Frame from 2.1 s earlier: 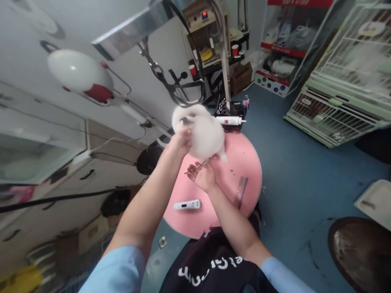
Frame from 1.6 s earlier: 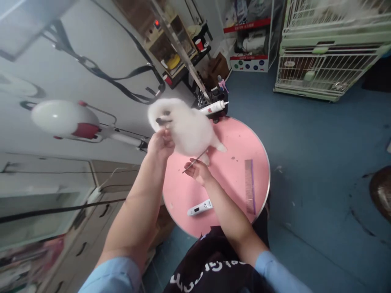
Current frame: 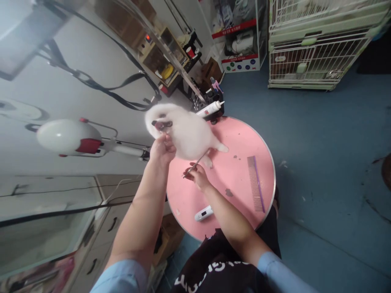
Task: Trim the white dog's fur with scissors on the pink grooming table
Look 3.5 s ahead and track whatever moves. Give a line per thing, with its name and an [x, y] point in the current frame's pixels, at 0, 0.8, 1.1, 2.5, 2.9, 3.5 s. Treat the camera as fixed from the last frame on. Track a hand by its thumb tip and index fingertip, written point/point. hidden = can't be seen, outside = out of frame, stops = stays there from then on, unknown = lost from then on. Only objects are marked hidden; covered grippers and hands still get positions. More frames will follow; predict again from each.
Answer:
metal grooming scissors: [197, 162] [199, 162] [198, 162] [199, 167] [246, 189] [255, 179]
purple metal comb: [256, 184] [256, 184] [256, 184] [256, 184] [256, 184] [246, 181]
right hand: [187, 168]/[190, 164] [190, 168]/[193, 164] [188, 168]/[192, 164] [194, 172]/[196, 169] [237, 191]/[239, 189] [258, 180]/[261, 180]

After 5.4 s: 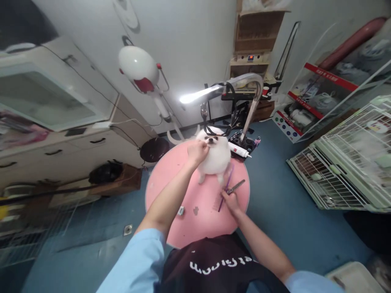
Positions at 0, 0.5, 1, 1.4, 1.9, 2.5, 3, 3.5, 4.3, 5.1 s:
metal grooming scissors: hidden [213, 185] [205, 181] [206, 180] [205, 197] [193, 191] [192, 188] [194, 173] [196, 169] [197, 171]
purple metal comb: hidden [205, 177] [196, 174] [200, 172] [204, 185] [192, 183] [193, 178] [185, 185] stops
fluffy white dog: [214, 153] [214, 156] [212, 156] [212, 155] [211, 158] [208, 159] [208, 160] [207, 160] [208, 161] [210, 162]
left hand: [206, 147]/[206, 149] [206, 148]/[206, 151] [207, 149]/[207, 152] [207, 148]/[206, 150] [205, 149]/[203, 151] [210, 149]/[209, 149] [211, 149]/[211, 149] [210, 149]/[210, 149] [209, 153]/[207, 153] [210, 155]/[209, 155]

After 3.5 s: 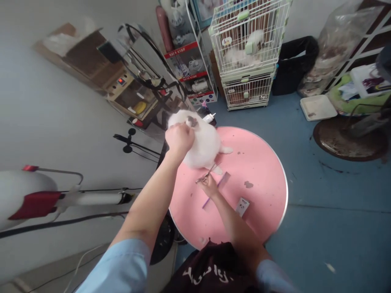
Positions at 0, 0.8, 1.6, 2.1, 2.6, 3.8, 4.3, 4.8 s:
metal grooming scissors: [208, 173] [205, 170] [207, 169] [209, 168] [208, 169] [215, 163] [218, 154] [221, 150]
left hand: [189, 131]/[189, 134] [193, 133]/[192, 137] [196, 132]/[195, 136] [194, 133]/[194, 137] [195, 133]/[195, 137] [187, 140]/[188, 145] stops

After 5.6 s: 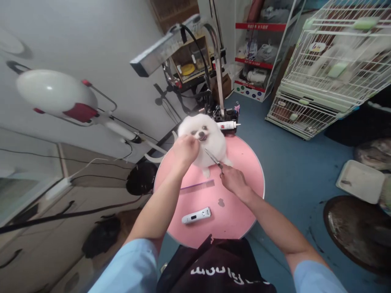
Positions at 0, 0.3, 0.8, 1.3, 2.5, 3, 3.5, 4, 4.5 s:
metal grooming scissors: [215, 160] [221, 155] [223, 151] [224, 150] [227, 140] [229, 129] [219, 160] [209, 187] [209, 171]
purple metal comb: [197, 186] [197, 186] [197, 186] [197, 186] [197, 186] [197, 186] [204, 180] [212, 173] [200, 164]
fluffy white dog: [206, 142] [205, 142] [205, 143] [205, 143] [200, 142] [199, 147] stops
left hand: [194, 141]/[195, 146] [194, 140]/[194, 145] [193, 140]/[193, 145] [194, 139]/[194, 144] [195, 142]/[195, 146] [205, 140]/[208, 134] [204, 140]/[207, 134] [205, 144]/[208, 139] [204, 143]/[208, 138]
right hand: [223, 175]/[221, 169] [228, 169]/[227, 168] [228, 166]/[227, 162] [228, 165]/[227, 162] [210, 147]/[208, 147] [212, 136]/[211, 139] unknown

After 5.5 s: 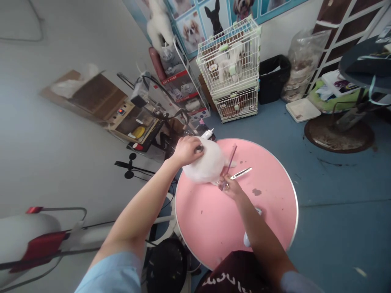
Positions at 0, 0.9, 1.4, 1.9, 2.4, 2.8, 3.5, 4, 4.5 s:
metal grooming scissors: [238, 175] [233, 194] [218, 178] [218, 170] [218, 166] [219, 165] [219, 175] [216, 181] [213, 179]
purple metal comb: [228, 167] [232, 193] [229, 201] stops
right hand: [218, 175]/[221, 180] [227, 197]/[227, 206] [222, 189]/[223, 184] [223, 183]/[224, 178] [223, 181]/[224, 176] [225, 179]/[224, 174] [221, 184]/[223, 179] [219, 187]/[219, 185] [216, 187]/[217, 185]

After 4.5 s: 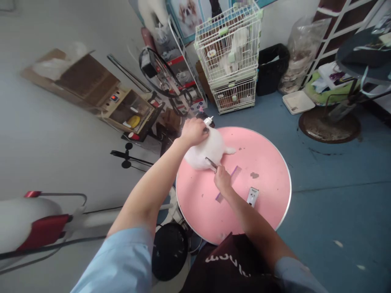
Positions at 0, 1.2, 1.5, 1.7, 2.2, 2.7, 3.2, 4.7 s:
metal grooming scissors: [213, 164] [211, 171] [212, 169] [214, 169] [217, 166] [220, 169] [220, 172] outside
fluffy white dog: [205, 149] [218, 145] [221, 142] [222, 142] [225, 138] [226, 132] [229, 127] [304, 224]
left hand: [207, 133]/[205, 132] [203, 136]/[201, 133] [202, 136]/[202, 132] [203, 136]/[202, 132] [204, 137]/[203, 132] [204, 137]/[203, 133] [207, 138]/[206, 135] outside
right hand: [216, 171]/[216, 170] [206, 177]/[210, 173] [207, 177]/[210, 174] [208, 176]/[212, 173] [212, 176]/[215, 172] [217, 176]/[217, 174] [218, 176]/[217, 174] outside

